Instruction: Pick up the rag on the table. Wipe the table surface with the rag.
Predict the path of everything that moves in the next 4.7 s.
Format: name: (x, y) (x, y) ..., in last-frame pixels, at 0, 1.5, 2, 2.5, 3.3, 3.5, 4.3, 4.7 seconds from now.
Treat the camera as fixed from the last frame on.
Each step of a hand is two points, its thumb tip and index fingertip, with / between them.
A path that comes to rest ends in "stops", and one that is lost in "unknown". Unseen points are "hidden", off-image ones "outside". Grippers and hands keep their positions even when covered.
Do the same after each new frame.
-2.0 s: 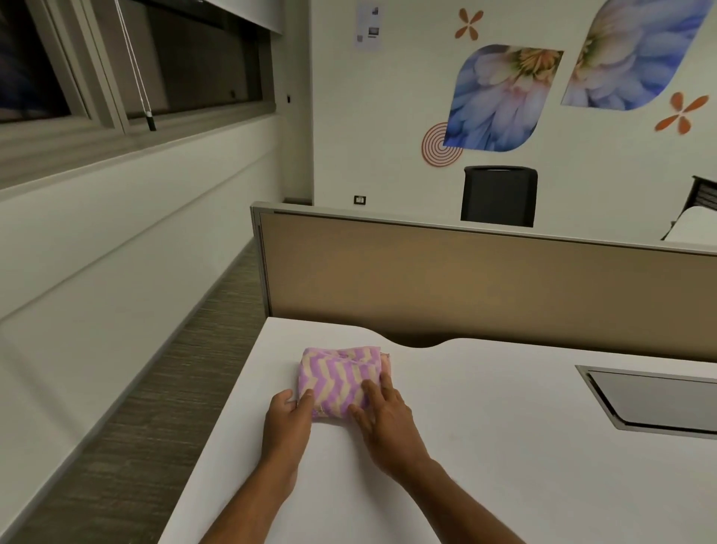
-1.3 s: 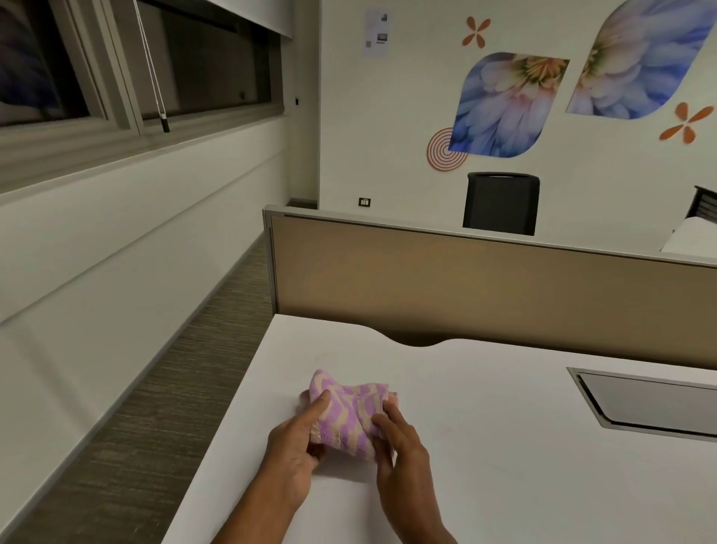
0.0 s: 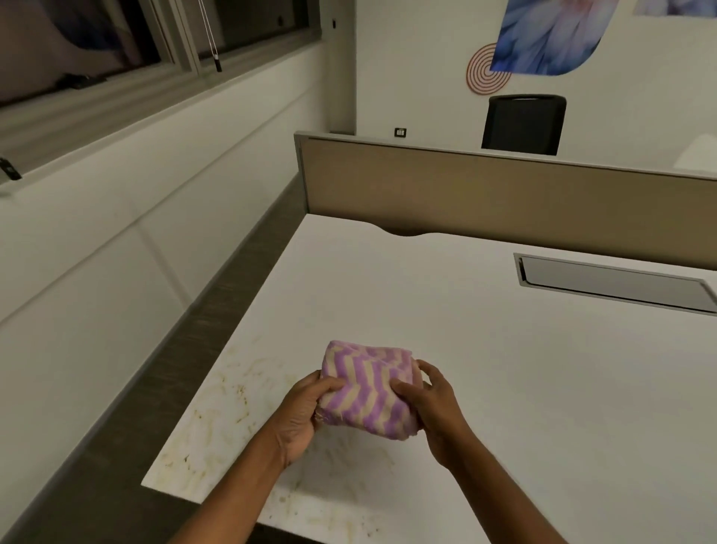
pink and purple zigzag rag: (369, 389) (396, 512) (409, 509) (413, 490) (396, 506) (423, 494) (397, 511) (387, 421)
left hand: (345, 382)/(351, 370) (399, 535)/(380, 516) (377, 537)/(395, 541) outside outside/(265, 514) outside/(265, 512) outside/(257, 498) outside/(252, 500)
right hand: (391, 379)/(406, 362) (407, 484)/(398, 441) outside/(395, 471) (374, 535)/(391, 470) outside/(371, 500) outside/(406, 480) outside/(377, 509) (364, 453)/(365, 410)

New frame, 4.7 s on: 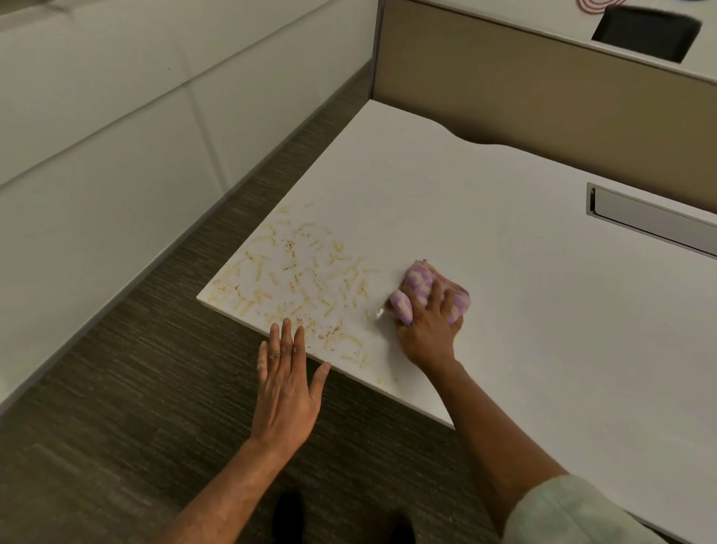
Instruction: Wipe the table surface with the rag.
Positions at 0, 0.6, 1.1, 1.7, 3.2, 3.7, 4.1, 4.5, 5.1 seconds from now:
pink and purple zigzag rag: (429, 296) (438, 352) (357, 324) (395, 315) (388, 345) (392, 300) (315, 318) (358, 297) (321, 310)
left hand: (328, 366)/(298, 326) (319, 356)/(292, 318) (313, 357)/(286, 319) (297, 350)/(270, 313) (267, 332)/(243, 301) (266, 336)/(243, 305) (253, 340)/(228, 310) (246, 338)/(220, 309) (225, 328)/(199, 301)
right hand: (401, 319)/(408, 284) (416, 393)/(422, 340) (333, 362)/(338, 314) (362, 341)/(379, 303) (369, 397)/(371, 339) (363, 320)/(378, 285) (301, 364)/(293, 313) (333, 328)/(339, 287) (308, 357)/(301, 307)

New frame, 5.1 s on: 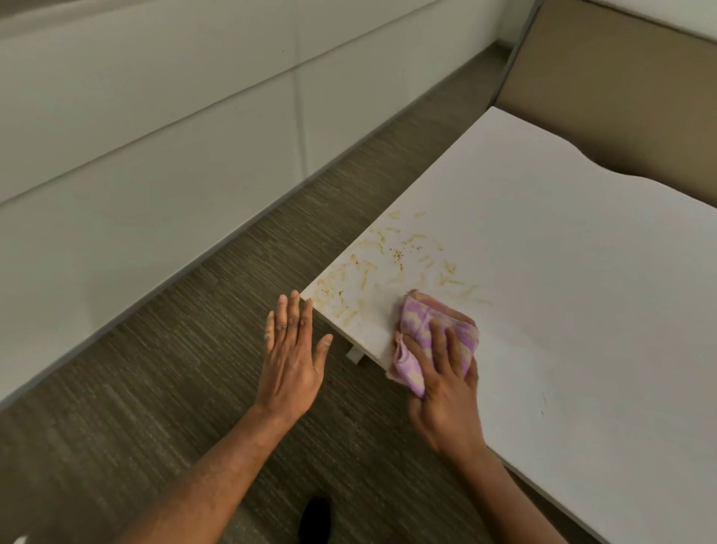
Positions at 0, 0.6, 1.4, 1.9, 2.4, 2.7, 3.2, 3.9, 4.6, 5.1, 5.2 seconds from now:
pink and purple zigzag rag: (435, 340) (358, 293) (339, 269) (395, 265) (320, 284) (373, 310) (353, 258) (422, 285) (524, 361) (498, 365) (549, 395)
left hand: (327, 337)/(303, 301) (302, 333)/(284, 299) (290, 308)/(276, 278) (288, 295)/(279, 268) (266, 286)/(253, 260) (283, 287)/(276, 261) (297, 282)/(290, 255) (340, 281)/(330, 251) (364, 276)/(344, 249) (371, 279)/(347, 252) (370, 280)/(347, 253)
right hand: (411, 389)/(413, 331) (340, 335)/(336, 287) (317, 305)/(317, 268) (370, 294)/(378, 253) (304, 325)/(298, 280) (366, 358)/(357, 307) (329, 292)/(333, 251) (393, 314)/(407, 271) (488, 405)/(503, 358) (465, 417)/(479, 354) (510, 443)/(520, 387)

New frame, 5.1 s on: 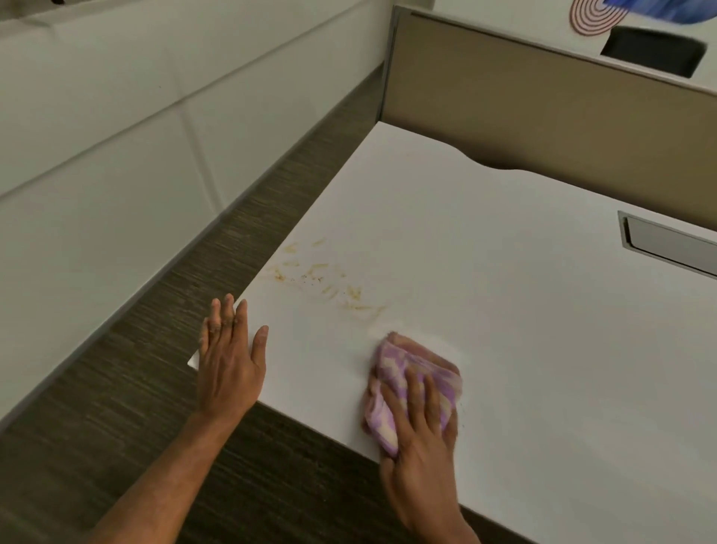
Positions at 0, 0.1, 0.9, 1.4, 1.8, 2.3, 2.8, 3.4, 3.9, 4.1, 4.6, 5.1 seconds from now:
pink and purple zigzag rag: (411, 389) (463, 408) (386, 332) (442, 312) (381, 291) (413, 327) (329, 271) (366, 251) (286, 271) (315, 292) (318, 235) (246, 323)
left hand: (264, 328)/(237, 302) (263, 329)/(238, 302) (265, 330)/(240, 301) (265, 332)/(241, 304) (265, 331)/(242, 304) (265, 330)/(242, 304) (262, 331)/(239, 302) (261, 331)/(238, 302) (261, 330)/(234, 298) (259, 329)/(233, 298) (260, 328)/(234, 299) (206, 331)/(180, 300)
right hand: (388, 455)/(391, 382) (433, 473)/(437, 405) (358, 367)/(368, 318) (412, 342)/(424, 300) (351, 318)/(362, 277) (390, 364)/(392, 318) (299, 299)/(307, 258) (342, 276)/(345, 243) (267, 307)/(260, 270) (304, 326)/(296, 289) (293, 261)/(295, 228) (228, 370)/(221, 321)

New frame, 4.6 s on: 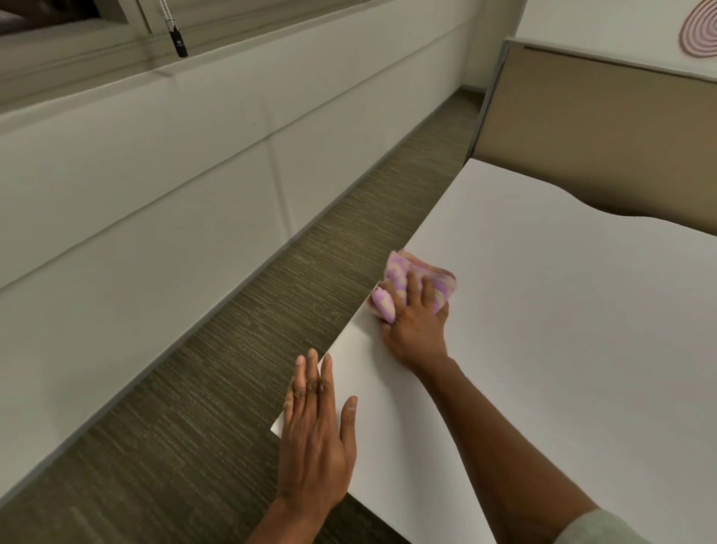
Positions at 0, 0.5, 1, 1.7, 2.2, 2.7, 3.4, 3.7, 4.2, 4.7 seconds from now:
pink and purple zigzag rag: (412, 288) (337, 392) (493, 391) (435, 475) (568, 444) outside (648, 530) outside outside outside
left hand: (351, 399)/(323, 359) (302, 408)/(274, 363) (325, 417)/(300, 370) (367, 417)/(339, 374) (419, 450)/(382, 396) (456, 471)/(418, 413) (502, 541)/(450, 472) outside/(458, 526) outside outside
right hand: (383, 315)/(387, 278) (316, 449)/(311, 387) (465, 436)/(468, 377) (403, 539)/(402, 457) (523, 475)/(543, 418) outside outside/(614, 502) outside outside outside

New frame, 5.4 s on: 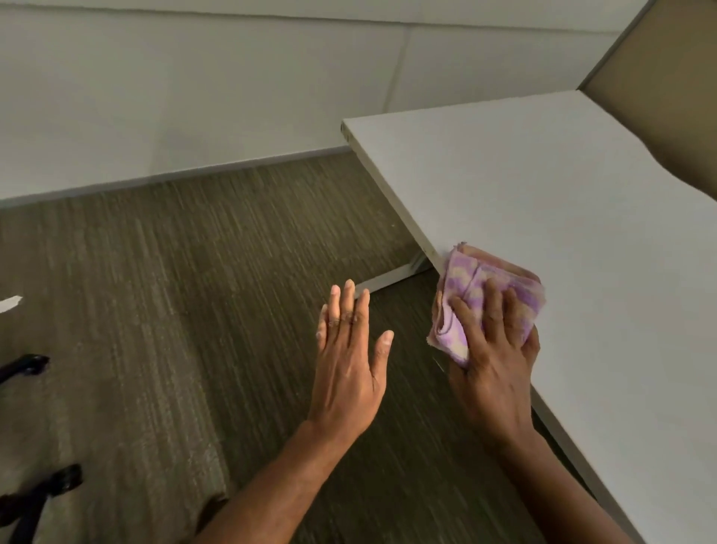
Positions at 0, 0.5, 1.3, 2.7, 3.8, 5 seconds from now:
pink and purple zigzag rag: (485, 303) (476, 303) (441, 274) (386, 194) (338, 126) (385, 212)
left hand: (386, 332)/(363, 291) (379, 321)/(356, 285) (366, 281)/(346, 250) (330, 203)/(312, 179) (299, 181)/(284, 159) (312, 193)/(300, 174)
right hand: (446, 350)/(460, 296) (454, 361)/(452, 309) (437, 314)/(426, 277) (384, 245)/(375, 203) (327, 160)/(326, 129) (363, 227)/(360, 222)

